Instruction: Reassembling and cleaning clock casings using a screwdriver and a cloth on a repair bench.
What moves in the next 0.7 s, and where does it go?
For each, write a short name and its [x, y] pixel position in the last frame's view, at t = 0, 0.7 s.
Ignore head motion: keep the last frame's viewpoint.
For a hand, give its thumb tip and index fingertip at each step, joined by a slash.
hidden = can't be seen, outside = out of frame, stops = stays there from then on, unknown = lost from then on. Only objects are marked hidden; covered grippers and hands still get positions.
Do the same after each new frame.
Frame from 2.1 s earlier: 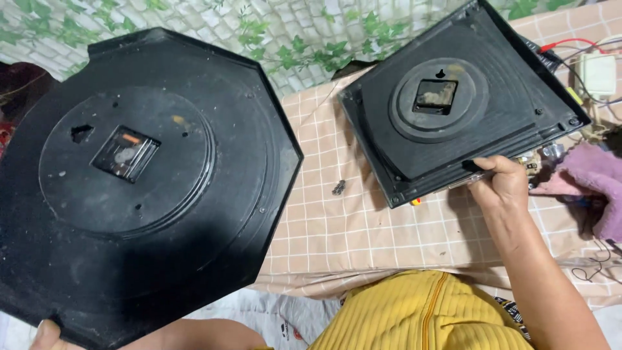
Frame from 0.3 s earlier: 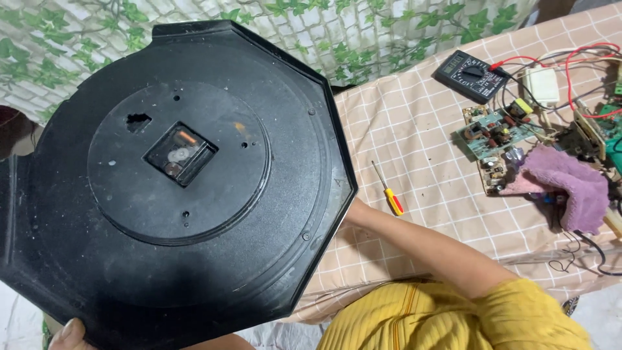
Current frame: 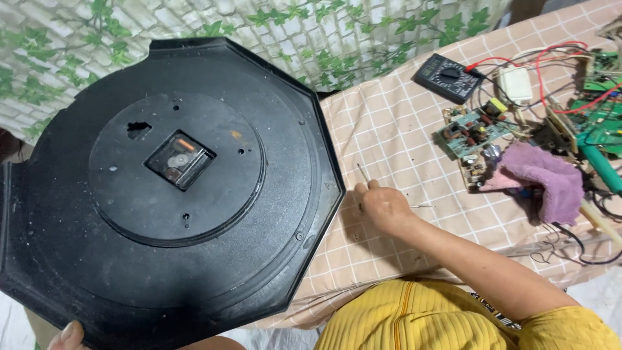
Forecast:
yellow and red screwdriver: [369, 185] [493, 220]
right hand: [370, 206]/[365, 195] [470, 230]/[462, 203]

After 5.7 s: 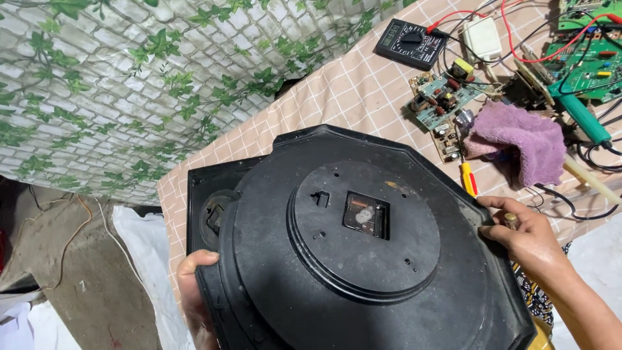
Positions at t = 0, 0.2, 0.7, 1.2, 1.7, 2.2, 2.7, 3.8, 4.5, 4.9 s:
large black octagonal clock casing: [360, 233] [360, 236] [391, 252] [397, 255] [400, 256] [397, 256] stops
right hand: [481, 231]/[476, 203] [487, 227]/[478, 199] [507, 208]/[490, 179] stops

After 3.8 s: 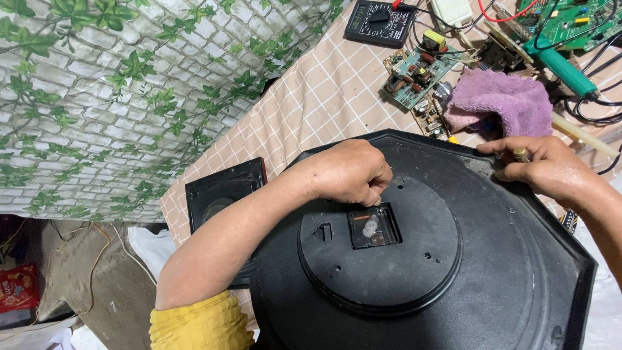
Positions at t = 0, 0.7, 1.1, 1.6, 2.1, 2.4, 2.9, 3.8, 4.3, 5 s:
large black octagonal clock casing: [387, 241] [387, 242] [387, 242] [387, 243] [388, 242] [388, 242] [387, 241] [384, 238] [372, 230] [348, 189]
left hand: [370, 198]/[362, 192] [374, 207]/[370, 194] [369, 199]/[365, 190] [371, 202]/[365, 192] [374, 203]/[366, 190] [371, 202]/[368, 192] [373, 204]/[367, 193] [257, 227]/[267, 212] [248, 250]/[252, 237] [210, 248]/[222, 260]
right hand: [496, 176]/[478, 151] [496, 175]/[479, 150] [495, 176]/[478, 151] [495, 177]/[477, 151] [495, 176]/[478, 150] [496, 175]/[480, 149] [497, 175]/[480, 149] [495, 175]/[483, 146] [487, 161]/[472, 126] [441, 102]/[443, 78]

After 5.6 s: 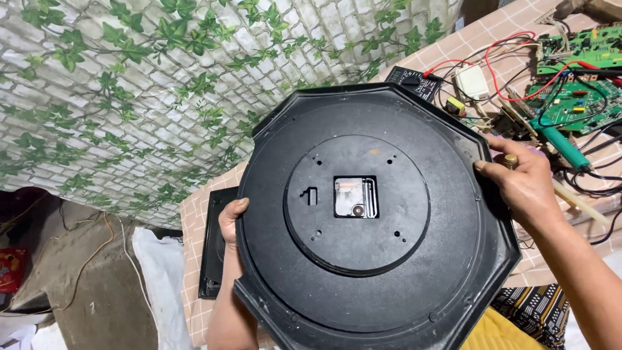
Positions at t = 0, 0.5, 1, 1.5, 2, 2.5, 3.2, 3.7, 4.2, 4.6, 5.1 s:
large black octagonal clock casing: [362, 206] [374, 196] [376, 198] [372, 196] [385, 184] [392, 151] [415, 190] [411, 190] [418, 187] stops
left hand: [240, 208]/[253, 199] [264, 232]/[271, 212] [274, 255]/[277, 218] [267, 236]/[274, 200] [267, 180]/[286, 157] [283, 214]/[305, 195] [293, 170]/[311, 164] [330, 128]/[332, 132] [347, 127]/[340, 128] [367, 152]/[354, 124] [388, 186]/[387, 148]
right hand: [477, 164]/[482, 138] [486, 141]/[494, 115] [484, 135]/[492, 111] [493, 137]/[495, 126] [520, 141]/[517, 139] [537, 156]/[539, 155] [565, 211]/[563, 192] [516, 258]/[521, 260] [507, 265]/[532, 278] [511, 264]/[510, 262] [512, 262]/[508, 260]

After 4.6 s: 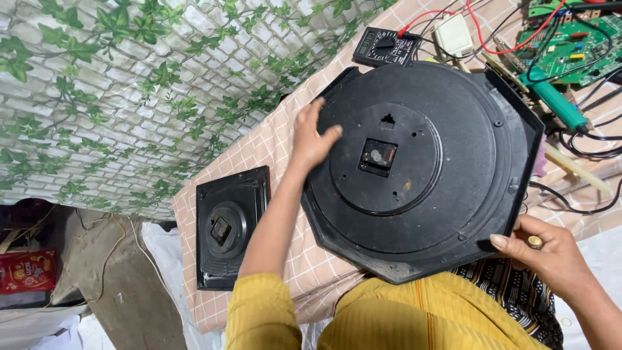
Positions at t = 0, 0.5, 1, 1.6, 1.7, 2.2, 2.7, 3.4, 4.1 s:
large black octagonal clock casing: [397, 163] [395, 163] [397, 163] [397, 165] [396, 166] [384, 173] [378, 175] stops
left hand: [338, 131]/[324, 102] [359, 167]/[357, 126] [362, 165]/[357, 124] [355, 163]/[356, 122] [352, 164]/[355, 123] [340, 169]/[345, 127] [337, 170]/[341, 127] [331, 172]/[341, 128] [329, 172]/[338, 130]
right hand: [494, 240]/[494, 237] [495, 237]/[492, 235] [494, 239]/[494, 238] [486, 250]/[512, 261] [480, 257]/[510, 269] [451, 287]/[462, 268] [430, 304]/[460, 293] [427, 302]/[454, 300] [424, 305]/[452, 301]

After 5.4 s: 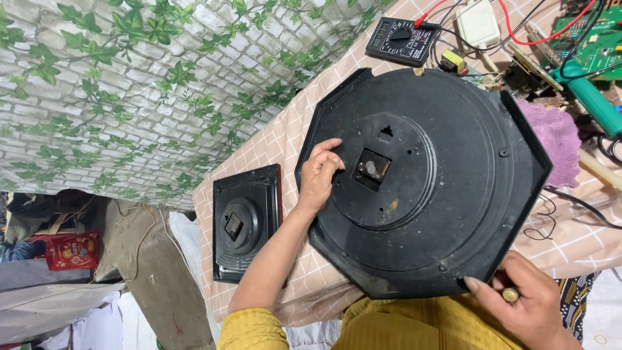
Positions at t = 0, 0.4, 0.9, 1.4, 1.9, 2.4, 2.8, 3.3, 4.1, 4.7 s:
purple cloth: [554, 141] [554, 141] [554, 141] [545, 138] [438, 229] [367, 281] [329, 226] [343, 193] [326, 202] [321, 205]
left hand: [336, 157]/[343, 169] [342, 161]/[347, 162] [325, 173]/[350, 151] [358, 214]/[373, 214] [391, 253]/[397, 241] [393, 269]/[401, 246] [326, 211]/[333, 210] [344, 174]/[346, 177] [349, 198]/[340, 177] [348, 196]/[341, 175]
right hand: [470, 279]/[496, 290] [484, 277]/[501, 271] [559, 171]/[579, 149] [589, 164]/[592, 157] [478, 270]/[480, 259] [417, 286]/[420, 290] [432, 246]/[431, 220] [413, 238]/[406, 207] [365, 217]/[365, 178] [369, 213]/[367, 178]

